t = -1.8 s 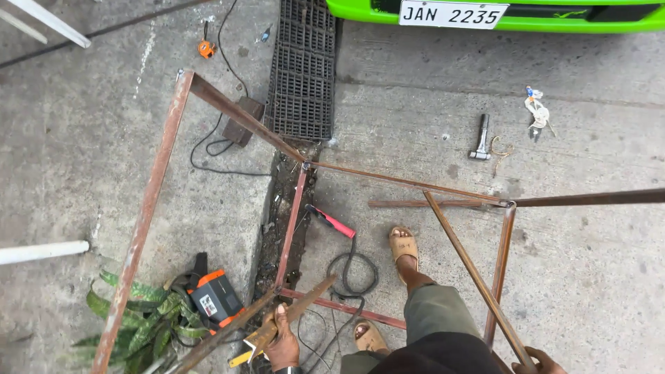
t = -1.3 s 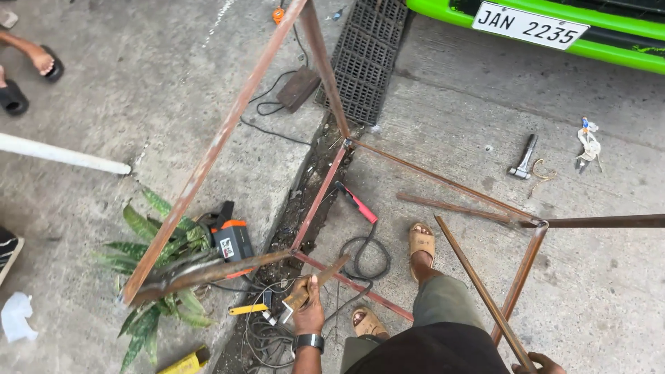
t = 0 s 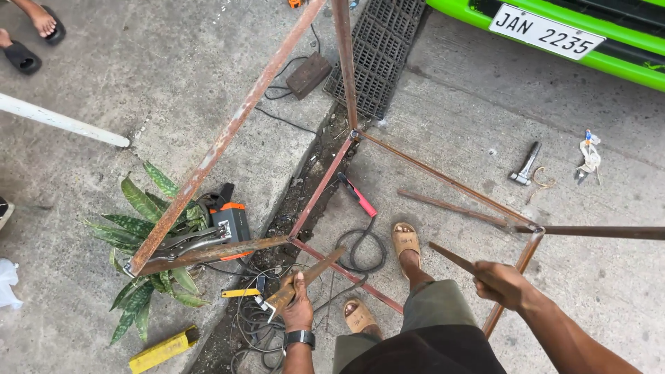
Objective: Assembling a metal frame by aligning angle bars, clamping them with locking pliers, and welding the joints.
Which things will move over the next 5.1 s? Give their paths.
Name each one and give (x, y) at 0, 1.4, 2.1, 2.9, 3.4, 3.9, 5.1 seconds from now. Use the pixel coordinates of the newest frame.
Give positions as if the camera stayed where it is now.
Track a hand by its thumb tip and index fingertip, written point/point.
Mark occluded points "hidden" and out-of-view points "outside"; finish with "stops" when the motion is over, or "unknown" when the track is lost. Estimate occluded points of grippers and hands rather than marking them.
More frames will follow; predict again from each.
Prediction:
long rusty angle bar: (304, 280) (313, 289) (307, 282) (337, 256) (335, 247) (334, 237) (327, 356)
rusty angle bar: (468, 266) (507, 331) (532, 300) (516, 219) (482, 218) (468, 236) (468, 236)
left hand: (300, 276)/(299, 275) (322, 281)/(320, 279) (317, 273)/(313, 271) (332, 264)/(329, 273) unknown
right hand: (473, 267)/(478, 281) (511, 316)/(506, 323) (520, 295)/(514, 309) (506, 230)/(507, 245) (481, 235)/(483, 237) (459, 256)/(455, 259) (404, 344)/(403, 334)

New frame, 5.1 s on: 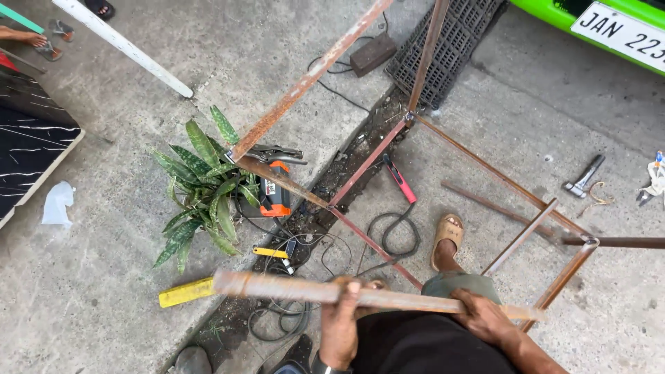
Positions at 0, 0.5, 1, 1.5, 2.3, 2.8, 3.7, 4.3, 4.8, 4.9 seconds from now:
long rusty angle bar: (379, 298) (468, 149) (354, 254) (292, 305) (285, 354) (279, 354) (330, 236) (467, 173) (535, 161) (542, 157)
silver locking pliers: (272, 155) (272, 155) (272, 155) (272, 155) (284, 157) (293, 170) (648, 320) (647, 288) outside outside
left hand: (354, 283)/(360, 284) (288, 186)/(292, 178) (351, 238)/(340, 223) (298, 284)/(296, 270) outside outside (227, 227)/(252, 215) (378, 110)/(400, 126) (417, 75)/(423, 96) (426, 65)/(440, 86)
right hand: (451, 310)/(451, 302) (499, 272)/(499, 282) (449, 272)/(448, 258) (314, 184)/(308, 161) (292, 160)/(295, 161) (295, 180)/(313, 178) (605, 314)/(614, 323) (636, 295)/(613, 266) outside outside

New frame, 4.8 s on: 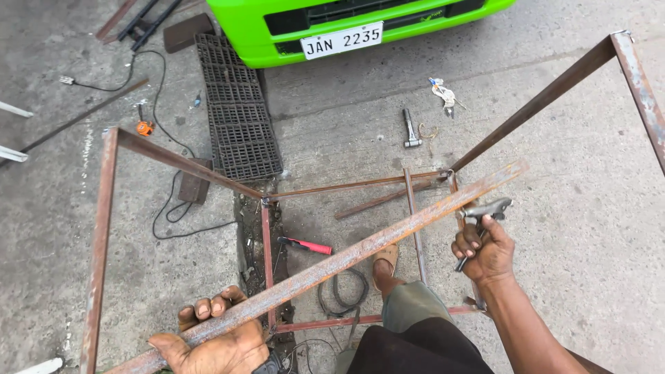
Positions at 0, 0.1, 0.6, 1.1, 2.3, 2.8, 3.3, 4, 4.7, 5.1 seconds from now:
long rusty angle bar: (322, 270) (327, 256) (364, 169) (362, 146) (361, 196) (340, 162) (343, 154) (349, 116) (374, 117) (375, 122)
silver locking pliers: (484, 212) (494, 195) (531, 114) (539, 96) hidden hidden (498, 116) (527, 68) (559, 78) (664, 103)
left hand: (155, 344)/(191, 323) (162, 314)/(199, 299) (180, 224)/(211, 211) (192, 182)/(214, 177) (254, 212)/(267, 205) (255, 149)/(267, 147) (236, 133)/(250, 128) (211, 119)/(232, 116) (325, 108)/(340, 113) (327, 115)/(337, 119)
right hand: (484, 217)/(471, 212) (496, 204)/(483, 199) (529, 140)/(515, 124) (526, 127)/(516, 107) unknown

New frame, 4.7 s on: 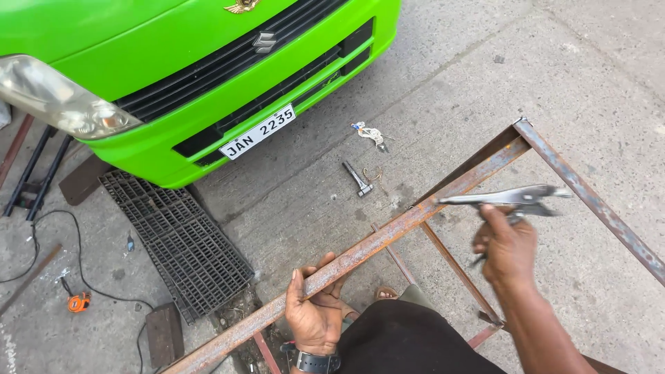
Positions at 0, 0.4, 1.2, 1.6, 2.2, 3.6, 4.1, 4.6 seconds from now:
long rusty angle bar: (348, 260) (349, 258) (352, 251) (332, 260) (310, 276) (293, 286) (290, 289) (278, 294)
silver locking pliers: (509, 199) (592, 177) (592, 177) (576, 185) (468, 224) (428, 267) (427, 267) (433, 253)
left hand: (296, 273)/(314, 272) (299, 274)/(311, 274) (288, 276)/(293, 277) (289, 270)/(300, 268) (219, 343)/(234, 333) outside outside outside
right hand: (483, 204)/(483, 214) (569, 174)/(585, 176) (574, 175)/(586, 186) (569, 186)/(581, 200) (485, 225)/(477, 233) (431, 282)/(418, 276) (428, 285)/(418, 276) (434, 277)/(419, 262)

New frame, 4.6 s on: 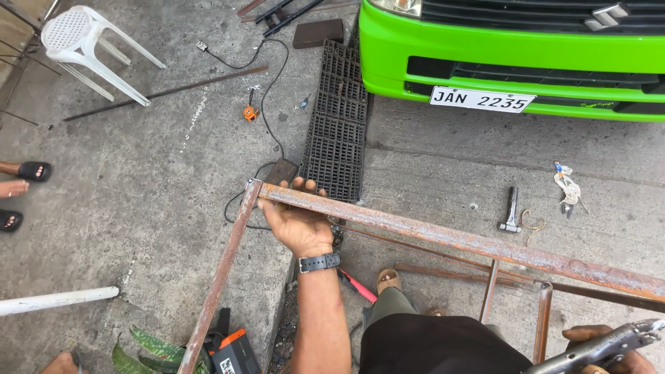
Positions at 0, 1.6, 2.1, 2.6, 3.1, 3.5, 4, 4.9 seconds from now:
long rusty angle bar: (457, 239) (515, 250) (515, 250) (515, 250) (513, 252) (531, 257) (527, 260) (486, 248)
silver locking pliers: (601, 348) outside outside outside outside outside outside hidden
left hand: (262, 201)/(283, 186) (438, 257)/(437, 249) outside outside (480, 238)/(495, 233) (484, 237)/(497, 237) (485, 237)/(497, 239) (345, 242)/(361, 236)
right hand: (578, 366)/(567, 338) outside outside outside outside outside outside outside

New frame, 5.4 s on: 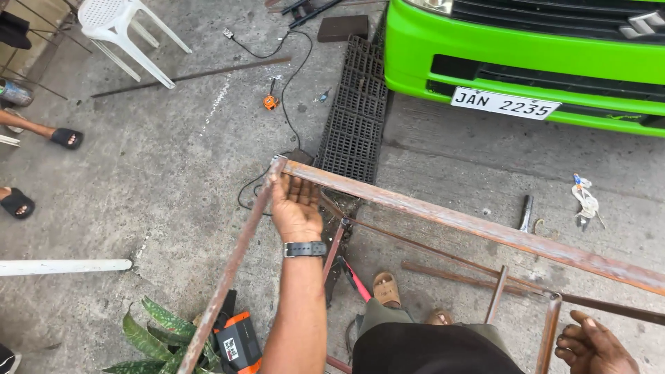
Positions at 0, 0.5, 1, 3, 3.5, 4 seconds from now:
long rusty angle bar: (468, 223) (459, 226) (462, 237) (525, 257) (486, 242) (484, 239)
left hand: (274, 176)/(290, 173) (280, 166)/(288, 165) (277, 208)/(271, 198) (297, 178)/(284, 166) (290, 185)/(270, 169) (301, 200)/(270, 179)
right hand: (588, 320)/(575, 317) (554, 319)/(544, 315) (553, 326)/(545, 319) outside unknown

